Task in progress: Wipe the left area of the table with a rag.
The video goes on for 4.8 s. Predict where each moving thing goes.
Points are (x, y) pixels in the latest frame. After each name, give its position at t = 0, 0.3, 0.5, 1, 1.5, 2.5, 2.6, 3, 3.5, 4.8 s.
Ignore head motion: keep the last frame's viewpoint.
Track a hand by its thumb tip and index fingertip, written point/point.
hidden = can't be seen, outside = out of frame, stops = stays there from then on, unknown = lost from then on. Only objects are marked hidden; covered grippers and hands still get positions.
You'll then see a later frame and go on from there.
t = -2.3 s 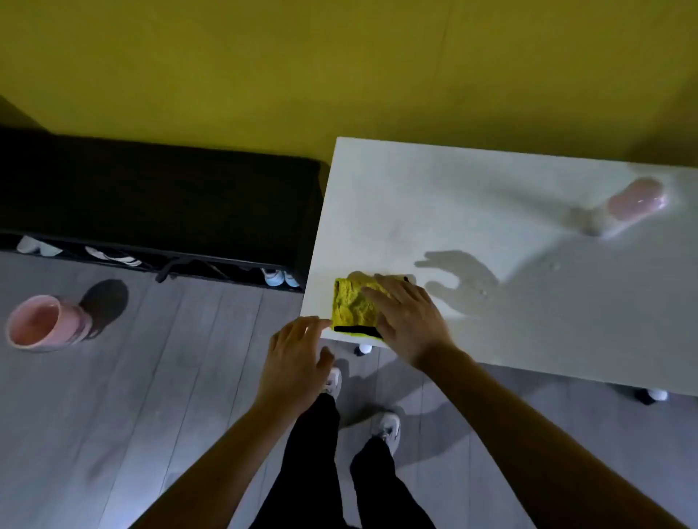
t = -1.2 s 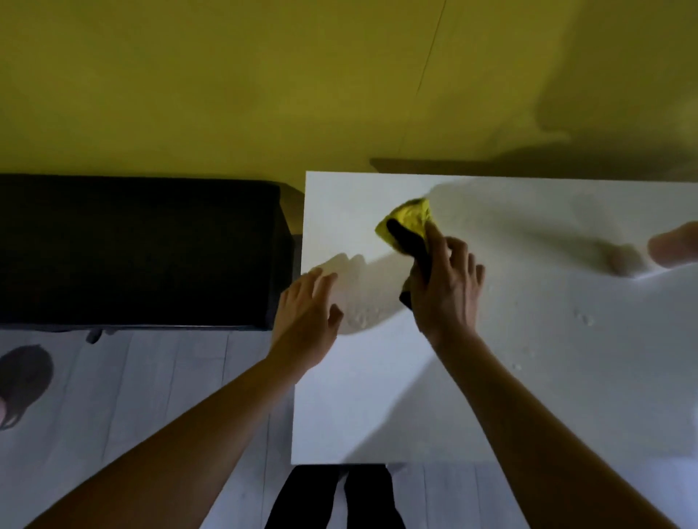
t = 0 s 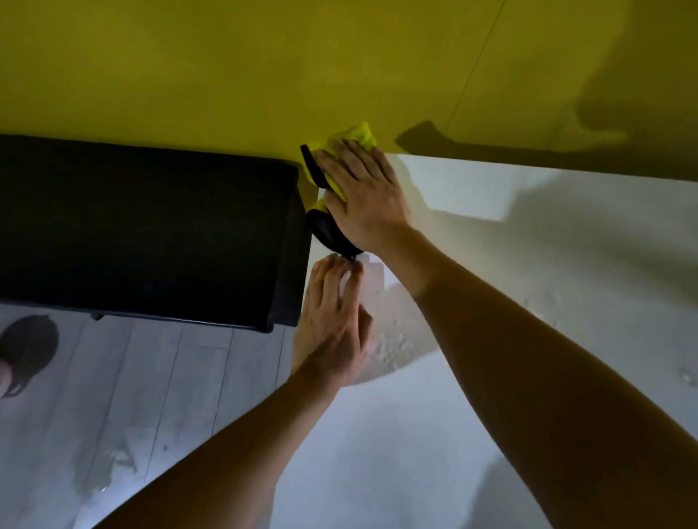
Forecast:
yellow and black rag: (342, 183) (512, 204) (528, 207) (390, 235) (451, 264) (310, 385) (342, 393) (456, 440) (510, 526) (446, 467)
left hand: (362, 308)/(351, 265) (351, 303)/(350, 269) (347, 314)/(346, 273) (340, 392)/(334, 341) (340, 393)/(333, 341) outside/(288, 475) outside/(286, 474) (264, 527)/(284, 475) (298, 489)/(313, 440) (393, 408)/(390, 365)
right hand: (328, 190)/(324, 156) (492, 203)/(513, 169) (503, 202)/(533, 169) (375, 242)/(380, 203) (424, 267)/(450, 226) (279, 397)/(290, 347) (314, 404)/(330, 354) (416, 431)/(459, 390) (479, 515)/(516, 473) (400, 470)/(432, 421)

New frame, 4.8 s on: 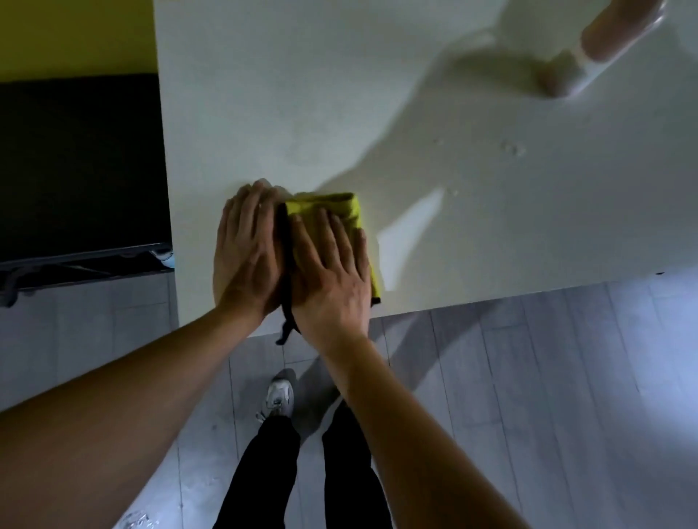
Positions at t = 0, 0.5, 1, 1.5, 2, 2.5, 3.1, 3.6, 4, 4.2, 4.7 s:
yellow and black rag: (327, 257) (502, 203) (356, 161) (320, 151) (498, 125) (360, 87) (268, 44) (435, 11) (433, 47) (493, 54) (493, 158)
left hand: (275, 226)/(262, 187) (265, 232)/(256, 187) (264, 228)/(250, 184) (276, 223)/(264, 181) (295, 152)/(274, 110) (293, 155)/(275, 113) (292, 150)/(271, 112) (296, 150)/(273, 110) (297, 147)/(275, 108) (296, 150)/(275, 107) (291, 151)/(275, 107)
right hand: (290, 271)/(305, 219) (476, 189)/(517, 164) (336, 172)/(335, 130) (295, 166)/(298, 121) (474, 115)/(503, 84) (339, 97)/(337, 54) (244, 55)/(238, 25) (401, 5)/outside (411, 47)/(424, 5) (469, 47)/(492, 14) (466, 158)/(486, 121)

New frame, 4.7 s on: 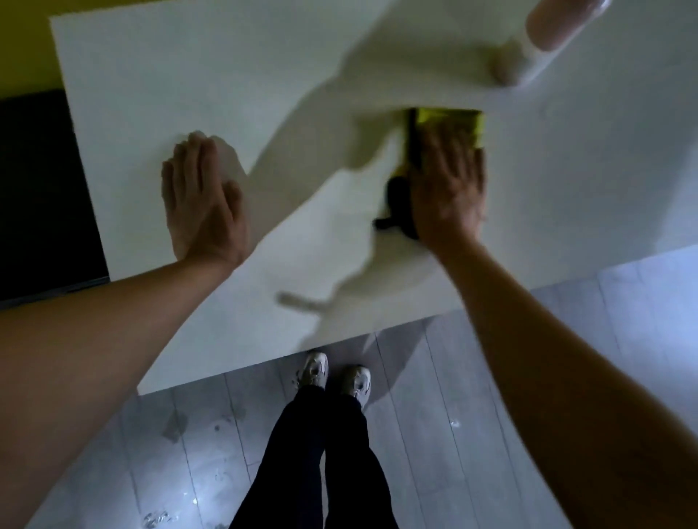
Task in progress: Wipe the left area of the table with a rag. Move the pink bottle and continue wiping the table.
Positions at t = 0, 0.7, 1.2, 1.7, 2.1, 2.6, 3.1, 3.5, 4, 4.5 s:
yellow and black rag: (441, 169) (454, 266) (389, 280) (519, 214) (505, 178) (573, 169) (576, 167) (559, 170) (478, 163) (393, 117)
pink bottle: (548, 31) (548, 31) (548, 31) (548, 31) (548, 31) (542, 14) (337, 25) (246, 50) stops
left hand: (225, 185)/(200, 139) (248, 193)/(243, 143) (356, 198)/(357, 158) (355, 194)/(357, 156) (367, 192)/(355, 157) (568, 48)/(522, 1) (385, 47)/(338, 34) (301, 120)/(260, 108) (339, 163)/(333, 120) (362, 150)/(330, 98)
right hand: (412, 173)/(431, 129) (424, 268)/(450, 225) (358, 284)/(371, 241) (488, 206)/(527, 172) (480, 176)/(494, 137) (547, 167)/(578, 127) (548, 166)/(579, 125) (528, 167)/(563, 130) (439, 177)/(467, 125) (362, 128)/(369, 77)

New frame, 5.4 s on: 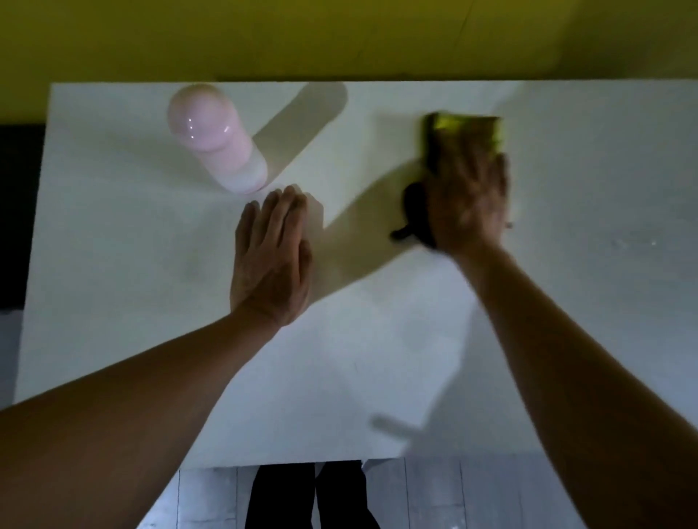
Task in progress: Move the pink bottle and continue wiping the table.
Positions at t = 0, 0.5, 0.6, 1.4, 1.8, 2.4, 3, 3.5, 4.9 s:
yellow and black rag: (460, 177) (316, 139) (384, 128) (498, 167) (407, 275) (582, 373) outside (538, 347) (599, 231)
left hand: (299, 240)/(295, 195) (297, 240)/(289, 196) (300, 239)/(293, 195) (300, 242)/(295, 195) (301, 247)/(297, 199) (404, 301)/(414, 259) (435, 297)/(443, 245) (427, 288)/(430, 241) (430, 284)/(418, 235)
right hand: (426, 181)/(447, 132) (283, 161)/(280, 114) (354, 140)/(359, 83) (469, 167)/(491, 127) (359, 295)/(386, 239) (550, 357)/(592, 326) outside (503, 356)/(516, 300) (556, 238)/(589, 189)

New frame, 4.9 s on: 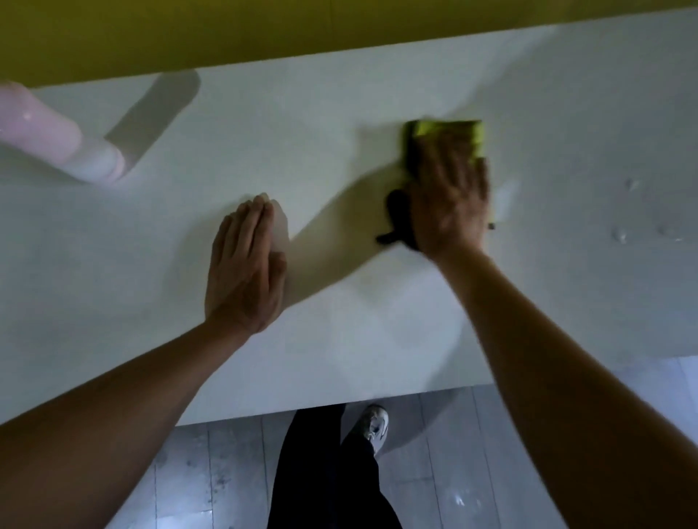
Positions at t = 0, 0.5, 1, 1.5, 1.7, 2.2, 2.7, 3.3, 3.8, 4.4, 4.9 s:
yellow and black rag: (443, 183) (321, 177) (454, 128) (499, 84) (399, 78) (502, 54) (383, 120) (387, 262) (603, 303) outside (605, 264)
left hand: (277, 250)/(264, 204) (277, 245)/(258, 206) (284, 168)/(270, 128) (281, 169)/(268, 127) (282, 170)/(269, 129) (280, 168)/(267, 128) (281, 172)/(269, 132) (316, 187)/(318, 149) (439, 257)/(443, 213) (440, 250)/(446, 209) (439, 248)/(445, 209)
right hand: (403, 194)/(430, 144) (283, 189)/(289, 146) (413, 131)/(449, 88) (464, 79)/(500, 47) (360, 90)/(389, 38) (469, 42)/(498, 19) (354, 132)/(368, 90) (359, 273)/(367, 227) (560, 294)/(605, 257) (695, 283)/outside (548, 271)/(596, 217)

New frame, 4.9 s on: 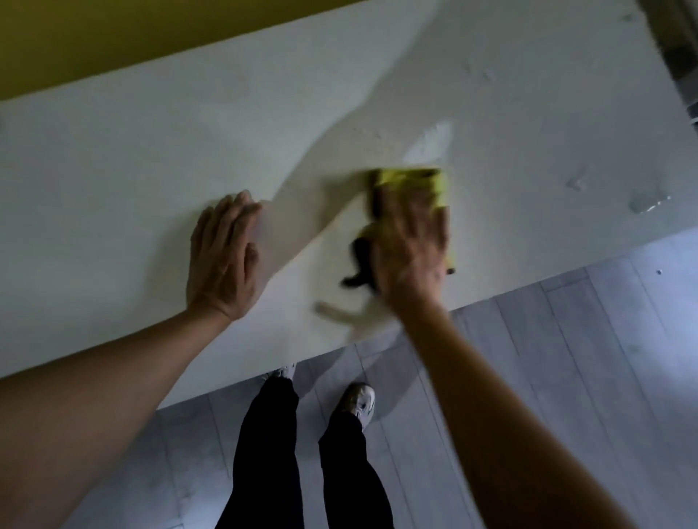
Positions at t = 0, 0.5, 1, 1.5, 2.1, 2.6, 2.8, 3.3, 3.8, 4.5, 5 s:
yellow and black rag: (405, 228) (280, 209) (371, 138) (451, 101) (407, 73) (300, 63) (396, 27) (350, 39) (267, 109) (397, 198) (584, 206)
left hand: (249, 240)/(253, 202) (249, 245)/(220, 203) (242, 246)/(226, 198) (225, 206)/(218, 166) (196, 129)/(182, 93) (194, 129)/(180, 93) (197, 127)/(180, 92) (197, 130)/(183, 94) (203, 128)/(187, 97) (344, 171)/(342, 140) (407, 186)/(412, 147)
right hand: (359, 243)/(388, 185) (247, 233)/(243, 184) (332, 160)/(359, 101) (431, 96)/(456, 63) (380, 75)/(403, 39) (272, 82)/(271, 27) (362, 19)/outside (320, 47)/outside (231, 133)/(237, 83) (365, 206)/(375, 169) (552, 203)/(582, 169)

